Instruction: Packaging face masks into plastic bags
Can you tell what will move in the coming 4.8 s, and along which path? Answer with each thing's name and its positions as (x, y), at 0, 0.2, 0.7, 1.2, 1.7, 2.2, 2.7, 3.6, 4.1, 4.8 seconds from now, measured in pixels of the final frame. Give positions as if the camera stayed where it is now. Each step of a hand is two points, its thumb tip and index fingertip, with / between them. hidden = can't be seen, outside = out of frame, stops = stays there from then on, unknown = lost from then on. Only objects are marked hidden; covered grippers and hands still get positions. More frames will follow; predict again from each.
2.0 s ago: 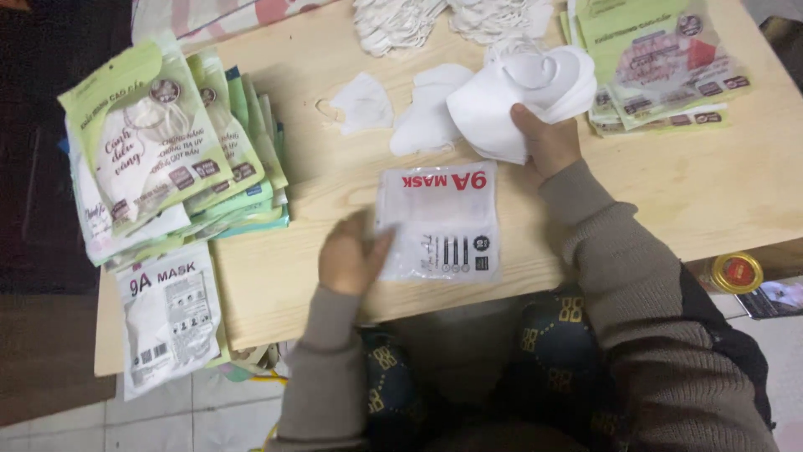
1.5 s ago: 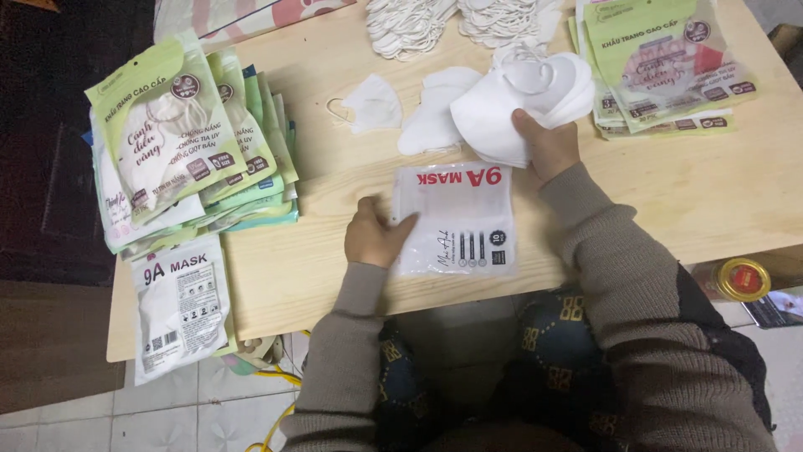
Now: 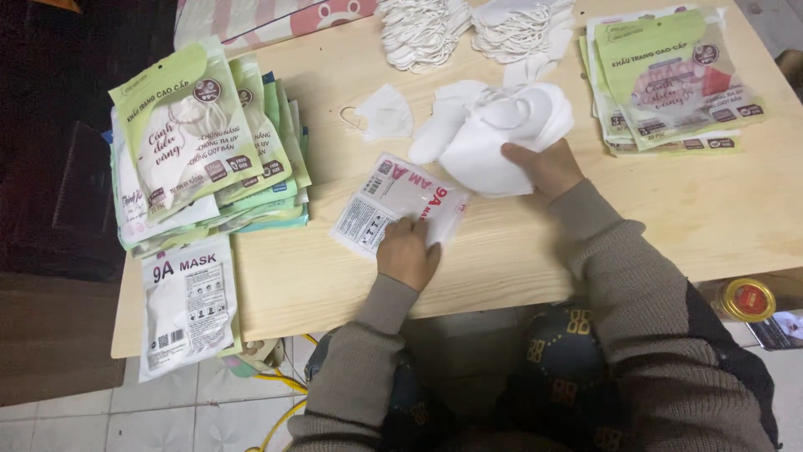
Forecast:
9A MASK plastic bag: (399, 208) (388, 211) (386, 221) (384, 221) (383, 221) (384, 223) (384, 219) (393, 228) (400, 229) (412, 230)
small bunch of white masks: (504, 138) (483, 160) (469, 189) (457, 213) (450, 211) (447, 208) (447, 211) (439, 214) hidden hidden
left hand: (437, 246)/(425, 224) (427, 239)/(420, 225) (422, 221)/(416, 212) (418, 214)/(412, 205) (422, 216)/(416, 206) (422, 216)/(415, 205) (428, 218)/(422, 203) (432, 222)/(426, 205) (443, 230)/(438, 213) (455, 242)/(451, 234)
right hand: (482, 137)/(510, 121) (470, 175)/(480, 146) (472, 200)/(477, 174) (448, 220)/(460, 197) (438, 212)/(455, 197) (439, 207)/(450, 197) (455, 203)/(464, 193) (436, 215)/(441, 205) (430, 223)/(430, 213) (440, 226)/(451, 215)

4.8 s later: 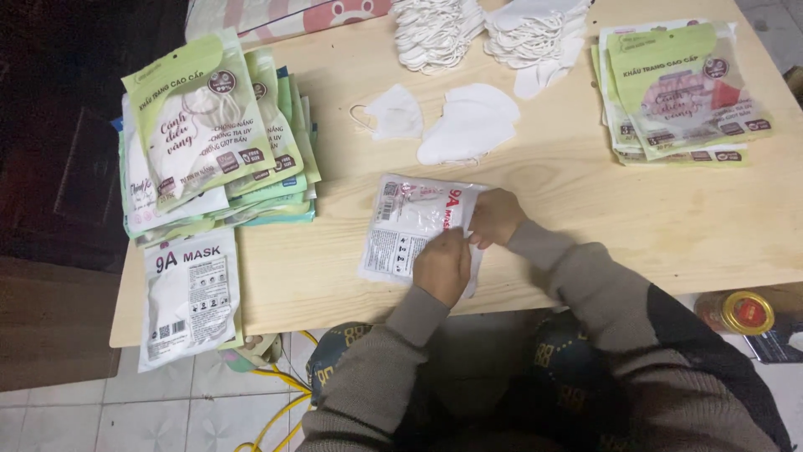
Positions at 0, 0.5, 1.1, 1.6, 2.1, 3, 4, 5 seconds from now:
9A MASK plastic bag: (422, 231) (418, 232) (416, 232) (412, 238) (411, 232) (375, 259) (175, 299) (168, 299)
left hand: (465, 244)/(461, 236) (464, 241)/(462, 235) (489, 273)/(459, 250) (451, 306)/(446, 293) (422, 289)/(429, 277) (412, 351)/(393, 320) (187, 337)/(187, 293) (455, 235)/(458, 207)
right hand: (450, 228)/(460, 218) (453, 216)/(458, 206) (470, 215)/(464, 218) (463, 222)/(467, 230) (483, 191)/(466, 180) (399, 245)/(399, 247) outside (482, 135)/(504, 102)

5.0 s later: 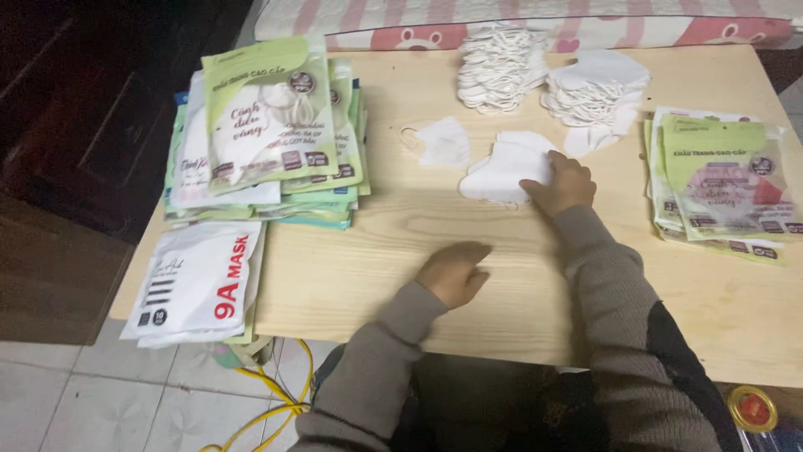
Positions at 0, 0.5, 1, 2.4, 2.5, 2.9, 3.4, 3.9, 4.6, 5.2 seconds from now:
white folded face mask: (508, 167) (495, 187) (461, 252) (453, 236) (454, 234) (454, 238) (446, 267) hidden hidden hidden
white folded face mask: hidden hidden (507, 166) (472, 255) (471, 255) (470, 260) (480, 234) (466, 251) (441, 237) (447, 257)
white folded face mask: hidden hidden hidden (511, 161) (511, 161) (511, 161) (511, 161) (511, 161) (511, 161) (511, 202)
left hand: (488, 272)/(494, 246) (438, 210)/(427, 191) (448, 223)/(458, 218) (431, 223)/(446, 223) (431, 222)/(448, 221) (442, 220)/(455, 224) (426, 218)/(439, 215) (439, 218)/(449, 211) (410, 212)/(420, 204) (427, 224)/(437, 217)
right hand: (527, 180)/(553, 154) (531, 175)/(531, 170) (524, 172)/(525, 169) (500, 223)/(498, 219) (499, 227)/(497, 223) (496, 232)/(495, 227) (518, 212)/(515, 203) (487, 221)/(487, 219) (511, 197)/(510, 192) (523, 212)/(537, 181)

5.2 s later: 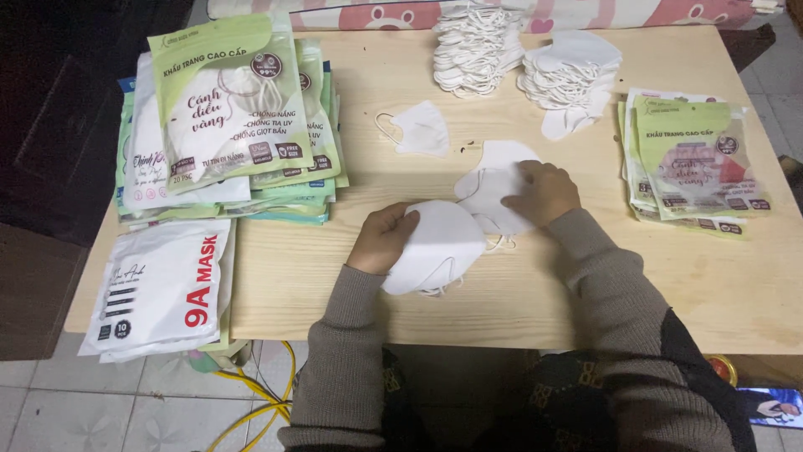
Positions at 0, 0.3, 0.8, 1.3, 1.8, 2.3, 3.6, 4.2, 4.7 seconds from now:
white folded face mask: (499, 188) (499, 188) (465, 243) (451, 245) (434, 235) (434, 238) hidden hidden hidden
white folded face mask: hidden hidden (508, 166) (508, 166) (499, 191) (498, 188) (444, 241) (435, 236) (433, 236)
white folded face mask: hidden hidden hidden hidden hidden hidden (509, 167) (500, 186) (498, 188)
left hand: (414, 213)/(423, 206) (407, 208)/(419, 203) (421, 209)/(434, 207) (430, 212)/(439, 211) (413, 208)/(422, 201) (412, 209)/(422, 203) (424, 217)/(432, 208) (418, 213)/(425, 203) (415, 211)/(423, 203)
right hand: (508, 197)/(520, 165) (528, 166)/(528, 158) (476, 216)/(475, 206) (473, 204)/(472, 196) (515, 199)/(528, 173) (515, 198)/(521, 180) (463, 219)/(467, 200) (516, 196)/(518, 187) (514, 196)/(521, 179)

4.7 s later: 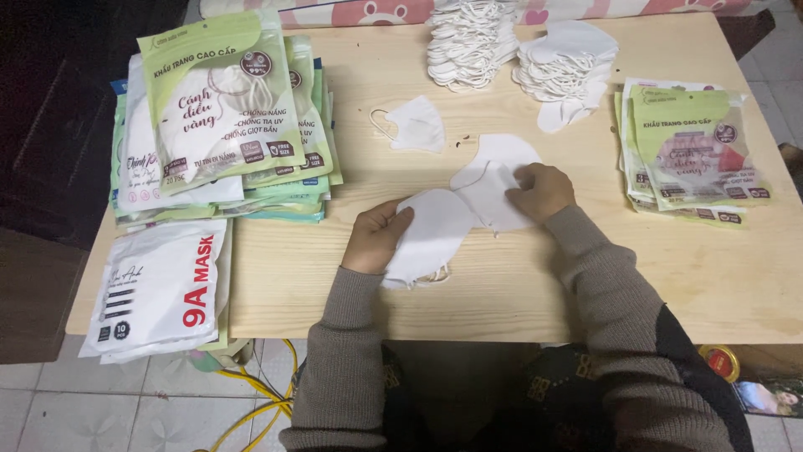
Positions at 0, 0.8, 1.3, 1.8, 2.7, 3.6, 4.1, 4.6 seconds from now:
white folded face mask: (494, 183) (451, 239) (434, 237) (433, 236) hidden hidden hidden hidden
white folded face mask: hidden (505, 156) (505, 156) (499, 166) (439, 217) (441, 231) (443, 225) (449, 236)
thick stack of white masks: (566, 63) (566, 63) (566, 63) (566, 63) (566, 63) (566, 63) (566, 34) (547, 76)
left hand: (410, 209)/(418, 200) (420, 211)/(429, 204) (414, 208)/(422, 201) (413, 206)/(419, 196) (406, 201)/(411, 193) (420, 203)/(424, 205) (423, 215)/(434, 206) (427, 223)/(439, 208)
right hand: (511, 191)/(518, 173) (463, 220)/(461, 182) (480, 182)/(480, 164) (518, 175)/(549, 139) (469, 199)/(470, 180) (517, 147)/(521, 121) (559, 84)/(559, 47) (518, 112)/(523, 96)

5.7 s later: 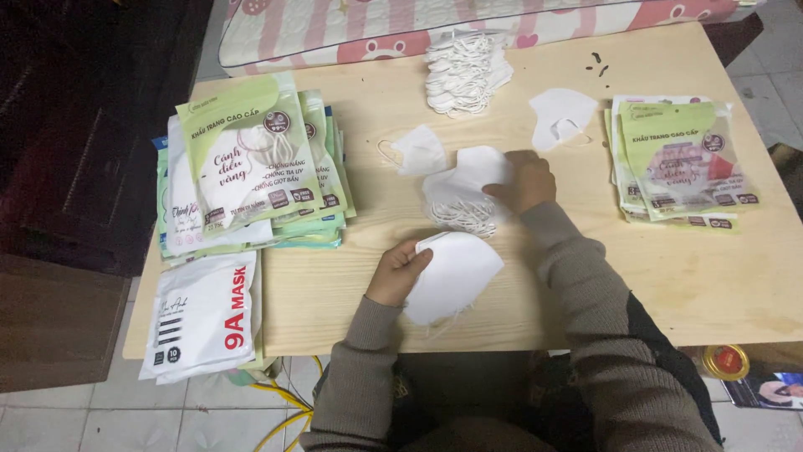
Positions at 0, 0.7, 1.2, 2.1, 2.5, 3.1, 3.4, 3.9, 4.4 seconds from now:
white folded face mask: (474, 176) (457, 263) (448, 271) (445, 270) hidden hidden hidden hidden hidden
white folded face mask: hidden (474, 181) (474, 181) (479, 171) (463, 253) (445, 266) (445, 265) (443, 266) (441, 275)
white folded face mask: hidden hidden hidden hidden (471, 178) (471, 178) (471, 178) (470, 175) (479, 201)
right hand: (481, 184)/(516, 159) (475, 242)/(481, 242) (465, 256)/(471, 254) (517, 167)/(523, 157) (484, 233)/(488, 228) (495, 200)/(497, 195) (490, 187)/(515, 154) (505, 176)/(508, 161) (526, 178)/(518, 180)

